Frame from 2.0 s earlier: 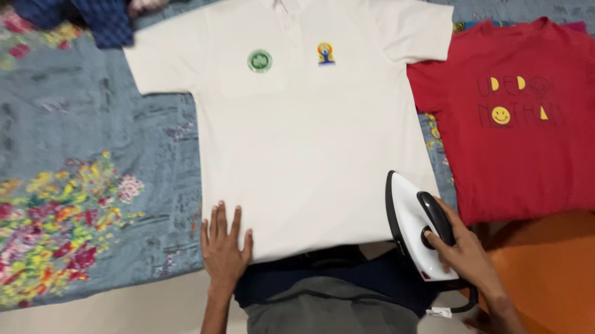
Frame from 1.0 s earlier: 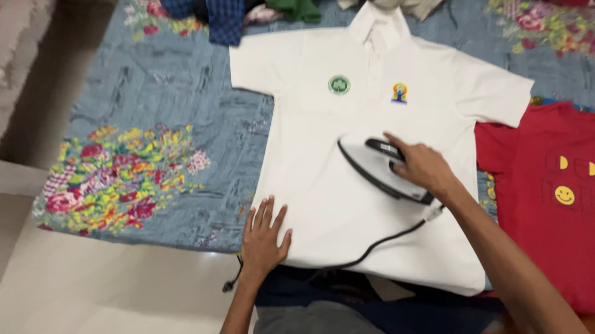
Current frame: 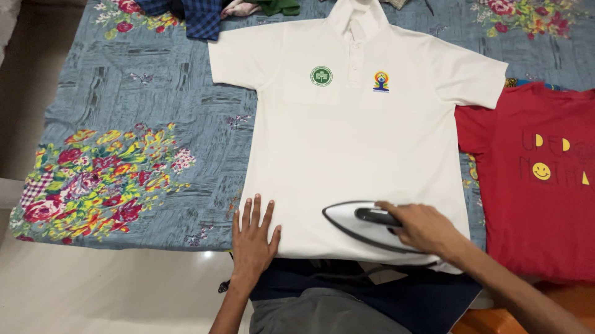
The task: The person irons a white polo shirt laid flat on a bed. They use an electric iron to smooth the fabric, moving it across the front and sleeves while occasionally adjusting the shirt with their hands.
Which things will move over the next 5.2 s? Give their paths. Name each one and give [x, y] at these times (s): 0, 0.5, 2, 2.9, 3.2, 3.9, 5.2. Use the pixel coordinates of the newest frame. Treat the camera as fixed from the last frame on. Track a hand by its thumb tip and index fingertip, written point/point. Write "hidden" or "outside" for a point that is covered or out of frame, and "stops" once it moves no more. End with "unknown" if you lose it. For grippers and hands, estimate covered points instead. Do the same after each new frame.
white and black electric iron: [377, 226] [347, 141] [454, 250] [471, 199] [481, 266] [506, 283] [438, 185]
left hand: [278, 227]/[270, 201] [275, 230]/[270, 204] [347, 231]/[347, 202] [357, 237]/[361, 210] [357, 236]/[359, 210] [371, 239]/[371, 207] [373, 299]/[384, 291]
right hand: [398, 227]/[378, 201] [362, 138]/[358, 120] [458, 266]/[469, 228] [478, 197]/[498, 157] [492, 274]/[507, 230] [513, 291]/[537, 252] [442, 183]/[462, 146]

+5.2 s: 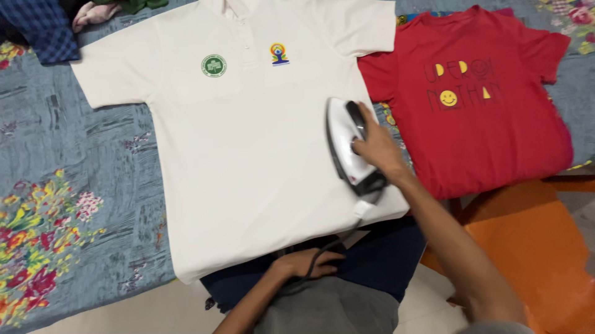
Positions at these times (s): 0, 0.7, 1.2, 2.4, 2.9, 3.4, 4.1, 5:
white and black electric iron: [353, 147] [390, 220] [272, 246] [289, 236] outside [51, 212] [45, 204] [45, 204]
left hand: [332, 270]/[342, 257] [234, 271]/[238, 263] [212, 283]/[212, 278] [186, 295]/[178, 285] [224, 296]/[211, 279] outside/[135, 328] [147, 305]/[121, 304] [195, 283]/[202, 282]
right hand: [356, 143]/[364, 101] [397, 224]/[401, 182] [303, 255]/[265, 222] [316, 249]/[295, 213] [47, 222]/[61, 199] [88, 232]/[95, 214] [100, 245]/[94, 209] [393, 227]/[395, 220]

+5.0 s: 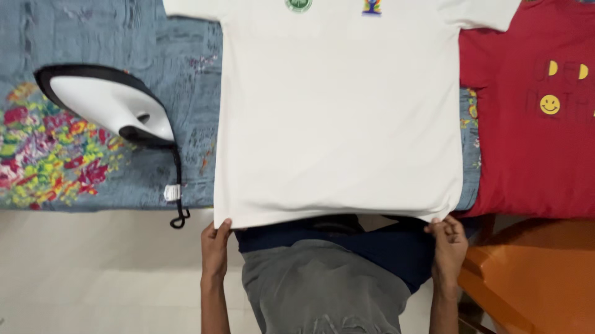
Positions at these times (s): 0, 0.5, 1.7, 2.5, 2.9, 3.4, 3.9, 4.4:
white polo shirt: [340, 79] [343, 72] [340, 59] [339, 50] [349, 60] [340, 71] [344, 72] [330, 65]
left hand: [227, 219]/[233, 219] [211, 87]/[222, 85] [235, 26]/[230, 23] [226, 25]/[222, 13] [204, 131]/[203, 123] [202, 208]/[198, 204] [206, 216]/[200, 214] [198, 223]/[198, 215]
right hand: [437, 222]/[440, 216] [536, 120]/[525, 121] [481, 57]/[478, 54] [511, 50]/[515, 39] [546, 144]/[550, 139] [478, 213]/[479, 204] [478, 226]/[479, 217] [465, 222]/[470, 210]

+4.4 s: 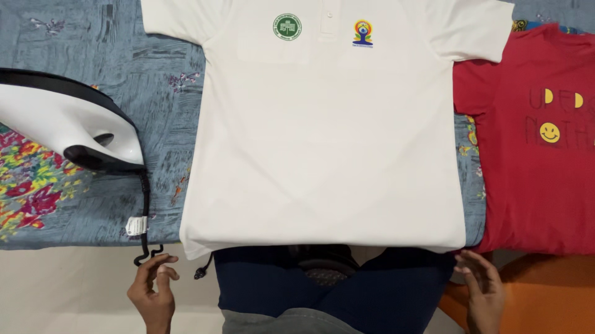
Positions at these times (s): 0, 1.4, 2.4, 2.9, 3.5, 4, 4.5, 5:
white and black electric iron: [70, 122] [70, 122] [164, 206] [430, 202] [372, 163] [220, 84] [200, 165] [202, 154]
white polo shirt: [325, 109] [325, 109] [325, 109] [325, 109] [325, 109] [324, 89] [332, 90] [324, 94]
left hand: [167, 263]/[167, 254] [186, 259]/[191, 253] [223, 283]/[210, 272] [256, 251]/[254, 240] [193, 235]/[175, 226] [216, 251]/[210, 242] [221, 242]/[215, 235] [205, 238]/[202, 228]
right hand: [463, 266]/[467, 253] [396, 201]/[396, 193] [245, 269]/[234, 251] [454, 189]/[438, 196] [380, 154]/[378, 164] [223, 67]/[227, 77] [212, 148]/[215, 152] [209, 126]/[208, 132]

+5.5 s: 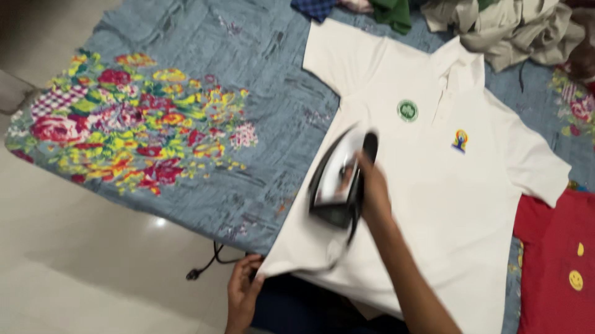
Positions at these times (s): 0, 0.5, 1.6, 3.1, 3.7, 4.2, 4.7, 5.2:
white and black electric iron: [341, 176] [328, 229] [411, 314] outside outside [493, 296] [464, 297] [411, 272]
white polo shirt: [418, 193] [429, 200] [428, 193] stops
left hand: [262, 273]/[259, 258] [266, 276]/[270, 285] [304, 256]/[304, 231] outside outside outside [353, 318]/[358, 287] [321, 270]/[318, 228]
right hand: [359, 156]/[351, 167] [342, 218]/[334, 213] outside/[424, 312] outside outside [515, 286]/[494, 276] [475, 306]/[464, 290] [418, 283]/[415, 257]

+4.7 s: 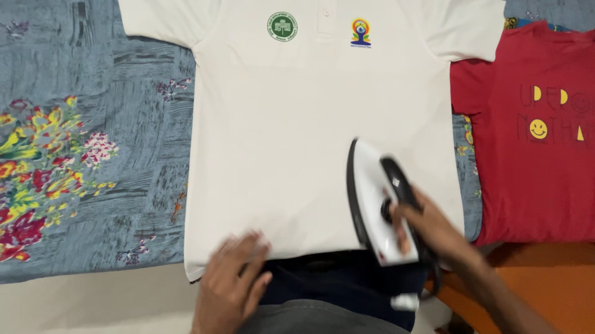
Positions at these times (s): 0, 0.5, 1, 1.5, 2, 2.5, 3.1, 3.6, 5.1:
white and black electric iron: [385, 204] [324, 204] [347, 248] [434, 262] [324, 179] [256, 33] outside [238, 58] [248, 9]
left hand: [272, 276]/[267, 246] [236, 243]/[215, 204] [199, 247]/[192, 227] [222, 203]/[203, 169] [224, 208]/[205, 171] [222, 206]/[202, 172] [225, 203]/[209, 172] [217, 206]/[202, 173] outside
right hand: [393, 209]/[387, 195] [327, 214]/[330, 186] [355, 269]/[363, 237] [450, 281]/[452, 259] [335, 164]/[324, 160] [257, 3]/[260, 9] outside [234, 29]/[241, 46] outside

